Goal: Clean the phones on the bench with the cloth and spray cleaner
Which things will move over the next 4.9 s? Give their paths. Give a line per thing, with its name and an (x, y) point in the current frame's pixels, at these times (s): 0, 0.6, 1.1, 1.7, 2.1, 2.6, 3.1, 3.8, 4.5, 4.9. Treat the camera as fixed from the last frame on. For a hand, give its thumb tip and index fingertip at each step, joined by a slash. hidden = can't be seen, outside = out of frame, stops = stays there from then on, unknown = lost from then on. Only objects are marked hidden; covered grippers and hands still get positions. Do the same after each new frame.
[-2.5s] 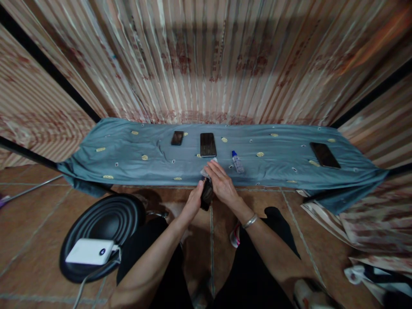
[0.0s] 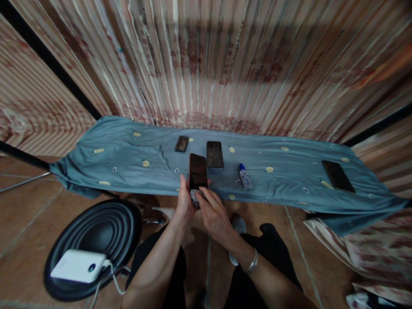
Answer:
black flip phone with checkered cover: (198, 176) (208, 177) (211, 182) (205, 182) (215, 184) (207, 179) (214, 197) (218, 200) (215, 193) (213, 189)
small gray cleaning cloth: (195, 197) (200, 190) (206, 185) (201, 180) (218, 191) (208, 187) (220, 177) (223, 176) (226, 177) (223, 176)
left hand: (182, 174)/(203, 175) (192, 175)/(206, 185) (200, 178)/(214, 179) (192, 177)/(209, 175) (203, 180)/(219, 185) (192, 177)/(208, 180) (206, 185)/(217, 182) (217, 193)/(224, 191) unknown
right hand: (203, 204)/(194, 191) (207, 198)/(199, 182) (213, 195)/(207, 178) (207, 189)/(198, 177) (216, 206)/(212, 188) (209, 201)/(201, 183) (219, 190)/(214, 172) (221, 190)/(220, 171) (226, 184)/(227, 166) (222, 188)/(219, 173)

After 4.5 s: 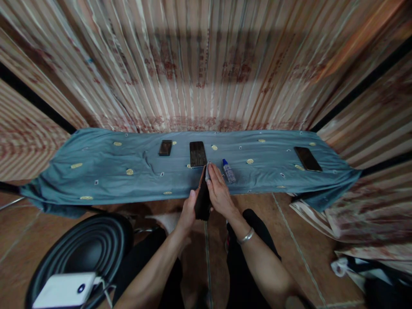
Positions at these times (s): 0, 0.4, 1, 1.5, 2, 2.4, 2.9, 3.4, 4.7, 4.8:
black flip phone with checkered cover: (198, 190) (197, 187) (199, 190) (195, 179) (190, 180) (186, 180) (194, 180) (208, 190) (207, 202) (209, 202)
small gray cleaning cloth: (208, 173) (205, 173) (203, 176) (195, 185) (190, 194) (191, 193) (202, 185) (218, 175) (212, 178) (217, 176)
right hand: (209, 181)/(208, 164) (205, 185)/(202, 171) (203, 188)/(197, 173) (196, 198)/(188, 185) (191, 204)/(182, 195) (193, 201)/(187, 190) (206, 188)/(201, 177) (221, 177)/(218, 166) (214, 186)/(204, 177) (219, 184)/(210, 173)

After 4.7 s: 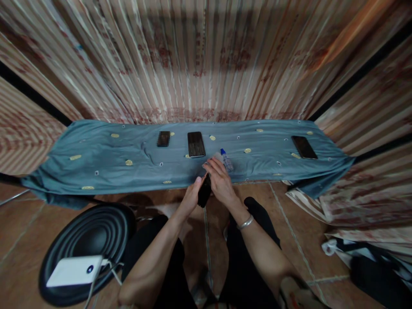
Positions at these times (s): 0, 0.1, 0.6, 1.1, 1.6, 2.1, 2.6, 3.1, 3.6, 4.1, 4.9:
black flip phone with checkered cover: (205, 189) (207, 189) (206, 185) (199, 178) (193, 172) (185, 169) (183, 169) (181, 170) (177, 165) (185, 164) (189, 171)
small gray cleaning cloth: (210, 167) (214, 164) (219, 161) (208, 153) (203, 161) (194, 175) (192, 197) (183, 189) (180, 184) (184, 163) (184, 150)
left hand: (202, 177)/(211, 180) (203, 177)/(212, 182) (196, 179)/(211, 179) (187, 175)/(203, 171) (183, 171)/(194, 167) (174, 169)/(187, 165) (170, 169)/(186, 163) (174, 170)/(183, 164) (175, 172)/(176, 163) (181, 173)/(184, 164) (185, 171)/(189, 165)
right hand: (212, 173)/(202, 165) (216, 172)/(207, 162) (219, 161)/(216, 154) (212, 152)/(210, 152) (202, 162)/(200, 166) (196, 176)/(192, 171) (196, 196)/(192, 185) (185, 198)/(178, 190) (179, 188)/(174, 181) (183, 165)/(180, 159) (185, 159)/(179, 154)

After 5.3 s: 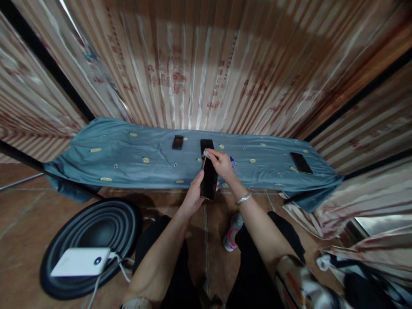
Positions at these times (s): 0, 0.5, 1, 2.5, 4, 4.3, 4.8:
black flip phone with checkered cover: (209, 177) (212, 177) (216, 175) (214, 172) (224, 180) (224, 179) (219, 180)
small gray cleaning cloth: (206, 154) (220, 158) hidden (227, 171) (240, 176) (242, 175) (236, 177)
left hand: (204, 171)/(210, 168) (202, 172)/(217, 173) (208, 172)/(217, 170) (206, 166)/(215, 166) (218, 175)/(227, 177) (217, 175)/(226, 177) (206, 172)/(219, 173)
right hand: (208, 154)/(203, 150) (221, 157)/(217, 156) unknown

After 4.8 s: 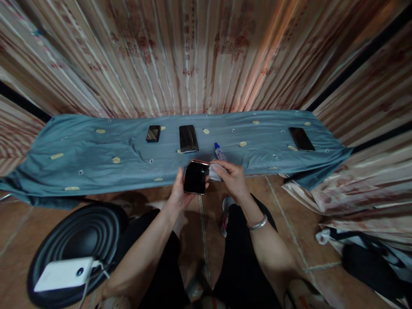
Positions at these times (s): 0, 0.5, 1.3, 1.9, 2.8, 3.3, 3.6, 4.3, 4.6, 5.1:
black flip phone with checkered cover: (196, 177) (188, 176) (195, 179) (190, 181) (194, 181) (188, 179) (187, 181) (181, 174) stops
small gray cleaning cloth: (214, 173) (201, 188) (200, 168) (188, 171) (201, 172) (192, 172) (184, 179) (185, 180) (177, 181) (193, 177)
left hand: (182, 168)/(199, 166) (175, 166)/(193, 164) (184, 166)/(199, 165) (183, 166)/(195, 169) (191, 169)/(196, 169) (182, 168)/(190, 168) (184, 168)/(190, 170) (172, 168)/(188, 164) (173, 167)/(191, 163) (170, 164)/(181, 162)
right hand: (213, 167)/(210, 164) (199, 184)/(193, 181) (202, 176)/(199, 161) (196, 187)/(182, 173) (204, 176)/(195, 166) (199, 181)/(188, 170) (191, 186)/(178, 178) (190, 189)/(179, 181) (186, 191)/(174, 181) (194, 173)/(189, 163)

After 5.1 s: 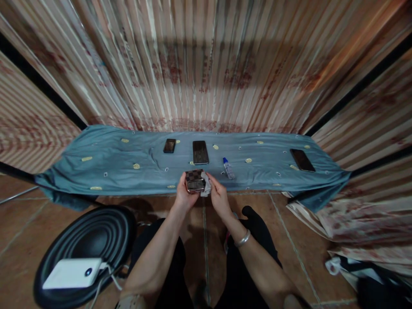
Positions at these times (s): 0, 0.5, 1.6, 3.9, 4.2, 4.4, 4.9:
black flip phone with checkered cover: (195, 181) (191, 177) (199, 154) (199, 143) stops
small gray cleaning cloth: (206, 185) hidden (208, 164) (205, 161) (198, 163) (196, 169) hidden
left hand: (187, 172)/(196, 171) (182, 168)/(192, 167) (197, 162)/(194, 157) (198, 152)/(204, 157) (197, 159)/(198, 163) (196, 168)/(195, 175) unknown

